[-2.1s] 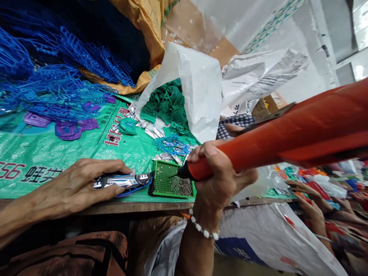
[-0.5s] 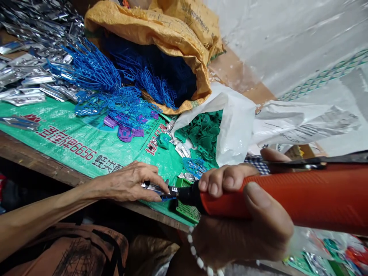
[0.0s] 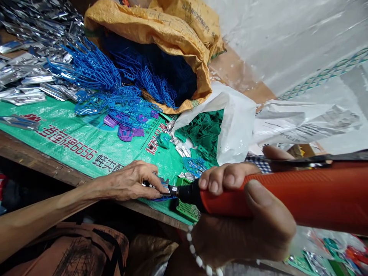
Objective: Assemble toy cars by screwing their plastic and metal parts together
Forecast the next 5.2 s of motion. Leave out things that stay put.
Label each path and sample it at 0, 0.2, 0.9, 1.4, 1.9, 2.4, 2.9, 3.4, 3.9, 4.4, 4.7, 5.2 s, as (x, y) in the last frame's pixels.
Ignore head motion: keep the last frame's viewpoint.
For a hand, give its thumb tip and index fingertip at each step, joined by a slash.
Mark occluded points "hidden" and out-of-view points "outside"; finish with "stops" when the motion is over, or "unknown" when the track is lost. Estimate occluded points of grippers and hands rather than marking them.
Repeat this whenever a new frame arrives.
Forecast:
red electric screwdriver: (299, 195) (297, 195) (297, 194) (297, 194) (294, 195) (290, 190) (277, 175) (275, 172) (274, 170) (273, 171) (274, 168) (273, 175)
left hand: (160, 196)/(168, 195) (160, 193)/(168, 195) (160, 193)/(168, 196) (161, 193)/(169, 195) (162, 193)/(169, 195) (157, 192)/(169, 181) (160, 194)/(165, 186) stops
right hand: (245, 180)/(251, 180) (244, 178)/(248, 182) (244, 178)/(247, 183) (246, 176)/(253, 178) (240, 174)/(248, 182) (240, 169)/(244, 174) (218, 160)/(234, 149) (213, 159)/(230, 153) (214, 155)/(227, 155) (214, 159)/(228, 155) (212, 155)/(223, 158) (210, 158)/(220, 155)

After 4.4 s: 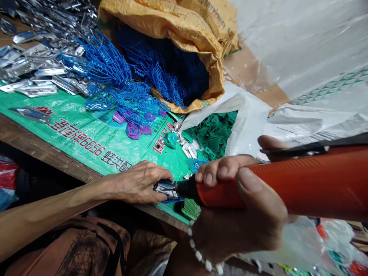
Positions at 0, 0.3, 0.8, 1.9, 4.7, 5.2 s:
red electric screwdriver: (296, 184) (298, 181) (296, 188) (282, 156) (291, 69) (291, 69)
blue and black toy car: (168, 191) (168, 191) (168, 190) (152, 163) hidden (144, 169)
chrome side panel: hidden hidden hidden hidden (117, 103) (146, 166)
left hand: (166, 196)/(169, 187) (166, 197)/(170, 187) (166, 196)/(170, 188) (157, 152)/(155, 154) unknown
right hand: (236, 168)/(255, 167) (234, 164)/(247, 168) (232, 167)/(245, 166) (237, 143)/(257, 139) (102, 108)/(121, 97) (149, 164)/(155, 160)

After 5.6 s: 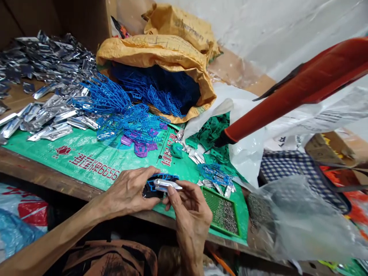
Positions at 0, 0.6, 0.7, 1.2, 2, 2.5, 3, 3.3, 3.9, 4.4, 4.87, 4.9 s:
chrome side panel: (167, 184) (161, 186) (161, 186) (158, 185) (158, 186) (159, 186) (156, 185) (154, 184) (155, 185) (156, 190) stops
right hand: (170, 186)/(174, 183) (165, 181)/(166, 180) (164, 182)/(166, 181) (162, 182)/(162, 183) (164, 182)/(165, 181) (159, 184)/(161, 180) (158, 183)/(162, 189) (155, 181)/(162, 185) (164, 182)/(161, 180) (165, 189)/(162, 187) stops

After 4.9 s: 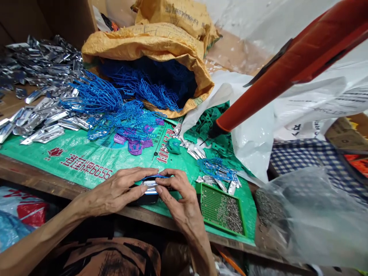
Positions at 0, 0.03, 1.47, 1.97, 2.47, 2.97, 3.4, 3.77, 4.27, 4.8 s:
red electric screwdriver: (285, 73) (285, 73) (285, 73) (285, 73) (285, 73) (285, 73) (257, 76) hidden outside outside
blue and black toy car: (147, 190) (148, 190) (150, 192) (150, 189) (143, 188) (164, 189) (168, 192) (168, 195) stops
chrome side panel: (149, 187) (150, 187) (150, 191) (153, 189) (147, 187) (165, 188) (169, 190) (169, 194) stops
left hand: (145, 185)/(160, 173) (145, 185)/(160, 173) (147, 190)/(160, 179) (149, 185)/(160, 178) (142, 195)/(149, 184) (165, 197)/(165, 183) (164, 196)/(170, 186) (165, 199)/(170, 187) (166, 200)/(167, 189) (166, 199)/(166, 187)
right hand: (159, 186)/(154, 183) (159, 186)/(154, 183) (158, 191)/(155, 187) (155, 196)/(154, 181) (148, 193)/(153, 175) (243, 151)/(253, 140) (215, 99)/(230, 84) (288, 162)/(317, 148) (270, 181)/(278, 187) (263, 182)/(269, 187)

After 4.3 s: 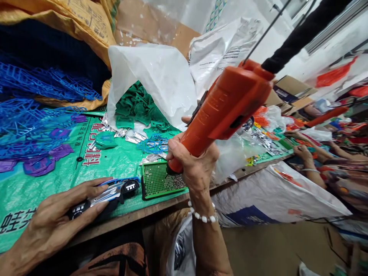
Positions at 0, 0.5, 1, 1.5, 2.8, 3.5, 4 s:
red electric screwdriver: (216, 115) (209, 119) (174, 91) hidden hidden hidden hidden
blue and black toy car: (105, 198) (106, 198) (110, 195) (112, 192) (110, 193) (107, 196) (106, 196)
left hand: (103, 203)/(106, 190) (104, 202)/(105, 190) (107, 197)/(113, 187) (109, 193)/(116, 184) (109, 192)/(117, 187) (107, 196)/(112, 182) (106, 197)/(111, 183)
right hand: (168, 138)/(179, 140) (167, 141)/(177, 143) (146, 109)/(164, 83) (53, 117)/(97, 53) (47, 145)/(78, 107) unknown

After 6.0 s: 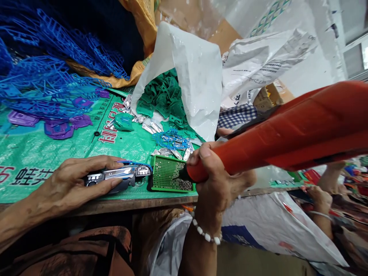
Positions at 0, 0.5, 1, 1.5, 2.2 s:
blue and black toy car: (118, 176) (123, 175) (127, 174) stops
chrome side panel: (119, 173) (123, 172) (127, 172) stops

